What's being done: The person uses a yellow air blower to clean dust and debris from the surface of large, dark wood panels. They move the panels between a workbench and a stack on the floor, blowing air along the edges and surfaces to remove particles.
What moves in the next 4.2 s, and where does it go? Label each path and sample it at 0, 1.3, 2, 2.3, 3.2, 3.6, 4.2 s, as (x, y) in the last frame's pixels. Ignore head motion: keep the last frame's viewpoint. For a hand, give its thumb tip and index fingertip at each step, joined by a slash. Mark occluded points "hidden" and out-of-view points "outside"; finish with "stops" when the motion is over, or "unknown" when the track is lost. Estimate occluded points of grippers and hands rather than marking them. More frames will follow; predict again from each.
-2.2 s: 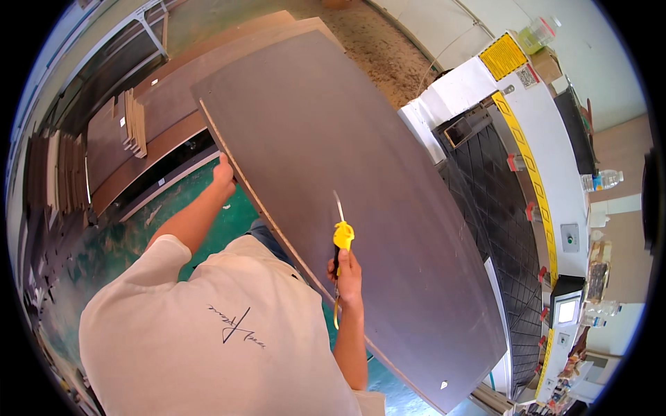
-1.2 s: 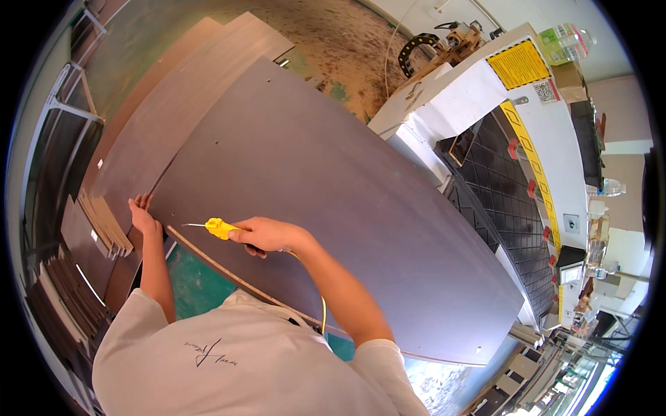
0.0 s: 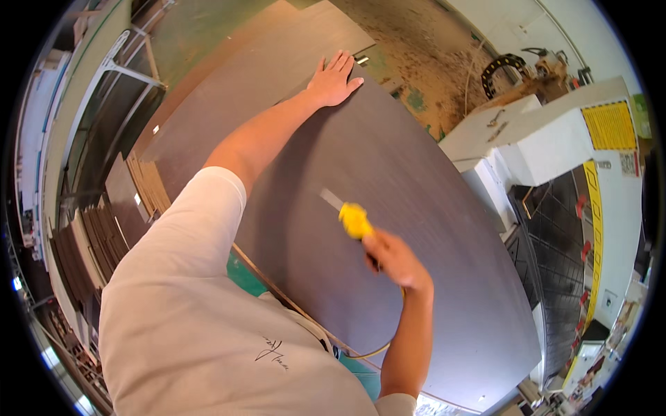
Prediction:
yellow air blow gun: (356, 222) (414, 349) (489, 312) (421, 356) outside (410, 407) (486, 353)
left hand: (360, 81)/(352, 59) (451, 200)/(456, 170) (473, 232)/(486, 207) (476, 222)/(484, 193) (431, 350)/(451, 339) (449, 344)/(466, 331) (508, 292)/(518, 270)
right hand: (372, 235)/(374, 252) (416, 361)/(402, 362) (488, 319)/(474, 317) (430, 367)/(417, 373) outside (408, 415)/(412, 408) (483, 362)/(480, 354)

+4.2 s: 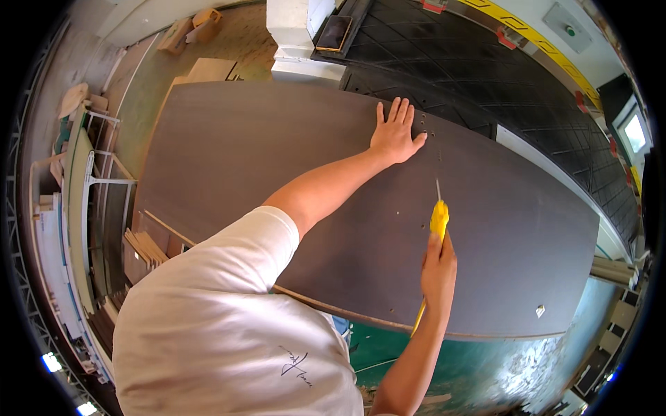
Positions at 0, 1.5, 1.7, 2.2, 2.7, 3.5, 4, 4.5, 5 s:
yellow air blow gun: (439, 219) (459, 334) (444, 354) (484, 380) (491, 368) (566, 286) (589, 252) (591, 272) (575, 307)
left hand: (422, 134)/(408, 104) (484, 196)/(494, 170) (480, 238)/(495, 213) (473, 306)/(492, 286) (482, 292)/(496, 270) (542, 182)/(539, 158) (569, 201)/(568, 182) (586, 225)/(591, 206) (582, 260)/(589, 245)
right hand: (436, 232)/(440, 229) (463, 347)/(454, 342) (444, 368)/(444, 358) (477, 385)/(480, 377) (494, 377)/(488, 371) (564, 295)/(553, 295) (589, 258)/(580, 258) (591, 275)/(583, 273) (576, 310)/(568, 306)

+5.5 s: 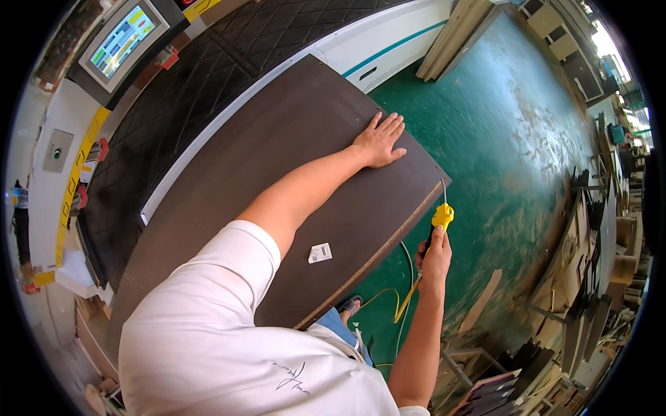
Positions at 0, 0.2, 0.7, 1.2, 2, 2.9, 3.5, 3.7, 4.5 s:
yellow air blow gun: (441, 217) (446, 227) (441, 256) (394, 297) (188, 328) (168, 318) (165, 312) (164, 318) (208, 342)
small metal scraper blade: hidden hidden hidden hidden hidden hidden (141, 267) (159, 229) (323, 46)
left hand: (403, 150)/(402, 122) (412, 173)/(415, 145) (387, 209)/(377, 181) (287, 289)/(268, 276) (217, 334)/(207, 318) (177, 318)/(176, 317) (177, 317)/(175, 317) (177, 319)/(174, 318) (226, 346)/(218, 350)
right hand: (441, 224)/(428, 230) (446, 234)/(432, 237) (445, 267)/(431, 274) (406, 299)/(401, 306) (194, 336)/(188, 320) (45, 145)/(35, 140) (140, 274)/(143, 270) (144, 264)/(145, 261) (324, 47)/(327, 47)

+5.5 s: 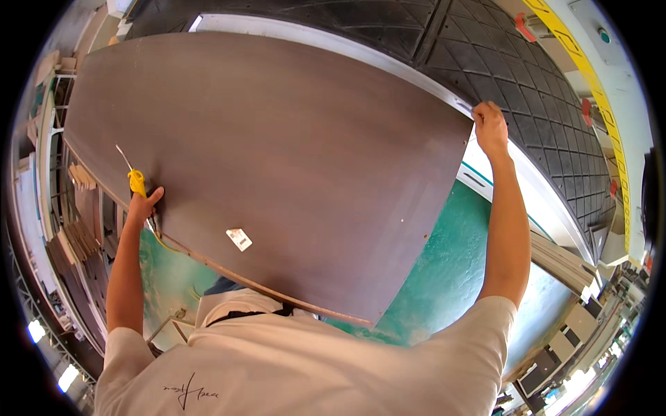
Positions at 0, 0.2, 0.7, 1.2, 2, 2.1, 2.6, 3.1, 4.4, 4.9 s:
small metal scraper blade: (465, 107) (472, 113) (487, 134) (440, 100) (421, 207) (400, 252) (458, 120) (427, 198) (470, 133) (425, 188)
right hand: (476, 113)/(477, 115) (460, 110)/(461, 109) (485, 138)/(485, 142) (446, 106)/(447, 106) (431, 218)/(426, 212) (415, 257)/(409, 250) (465, 122)/(466, 120) (440, 199)/(440, 197) (468, 131)/(468, 127) (433, 193)/(433, 189)

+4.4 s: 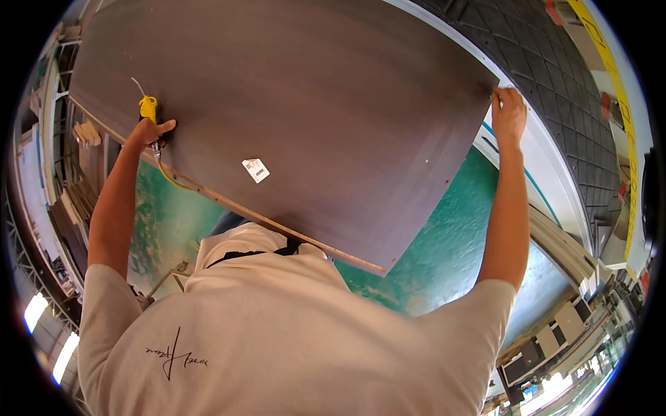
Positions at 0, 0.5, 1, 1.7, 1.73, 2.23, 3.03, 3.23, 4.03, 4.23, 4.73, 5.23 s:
yellow air blow gun: (149, 109) (149, 108) (153, 103) (151, 104) (151, 104) (148, 107) (276, 190) (314, 181) (439, 31) (444, 31) stops
small metal scraper blade: (496, 94) (450, 139) (378, 263) (414, 206) (406, 217) (363, 267) (423, 224) (430, 205) (451, 201) (463, 180) (468, 155) (469, 165)
left hand: (175, 119)/(159, 132) (175, 118)/(159, 130) (177, 113)/(160, 125) (176, 111)/(158, 124) (176, 112)/(158, 125) (151, 128)/(143, 129) (276, 208)/(262, 187) (317, 194)/(293, 176) (446, 46)/(453, 33) (451, 46)/(447, 34) (455, 45)/(443, 38) (455, 44)/(439, 36)
right hand: (495, 91)/(495, 88) (457, 144)/(458, 141) (392, 271)/(388, 266) (421, 213)/(421, 207) (414, 230)/(413, 223) (363, 259)/(366, 259) (428, 222)/(429, 215) (440, 197)/(439, 190) (458, 195)/(454, 189) (468, 178)/(464, 171) (471, 148)/(468, 148) (477, 144)/(473, 147)

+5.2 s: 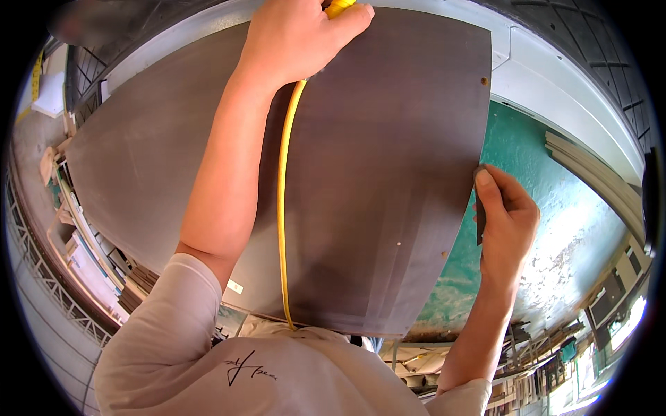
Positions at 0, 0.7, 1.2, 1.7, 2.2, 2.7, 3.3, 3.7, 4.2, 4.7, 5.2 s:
yellow air blow gun: (338, 7) (331, 15) (314, 68) (316, 69) (314, 67) (312, 65) (311, 64) (312, 64) (314, 62) (314, 63) (306, 60)
small metal scraper blade: (480, 211) (474, 216) (468, 213) (478, 232) (464, 227) (469, 221) (458, 235) (465, 231) (455, 243) (456, 237) (457, 234)
left hand: (369, 8)/(335, 11) (373, 12)/(352, 9) (360, 2)/outside (364, 7)/outside (364, 4)/outside (365, 8)/outside (366, 5)/outside stops
right hand: (488, 171)/(484, 171) (481, 204)/(478, 199) (471, 215)/(469, 210) (478, 208)/(478, 202) (465, 230)/(465, 226) (471, 227)/(472, 220) (461, 238)/(461, 234) (467, 232)/(467, 228) (458, 245)/(457, 242) (460, 240)/(460, 234) (458, 239)/(458, 235)

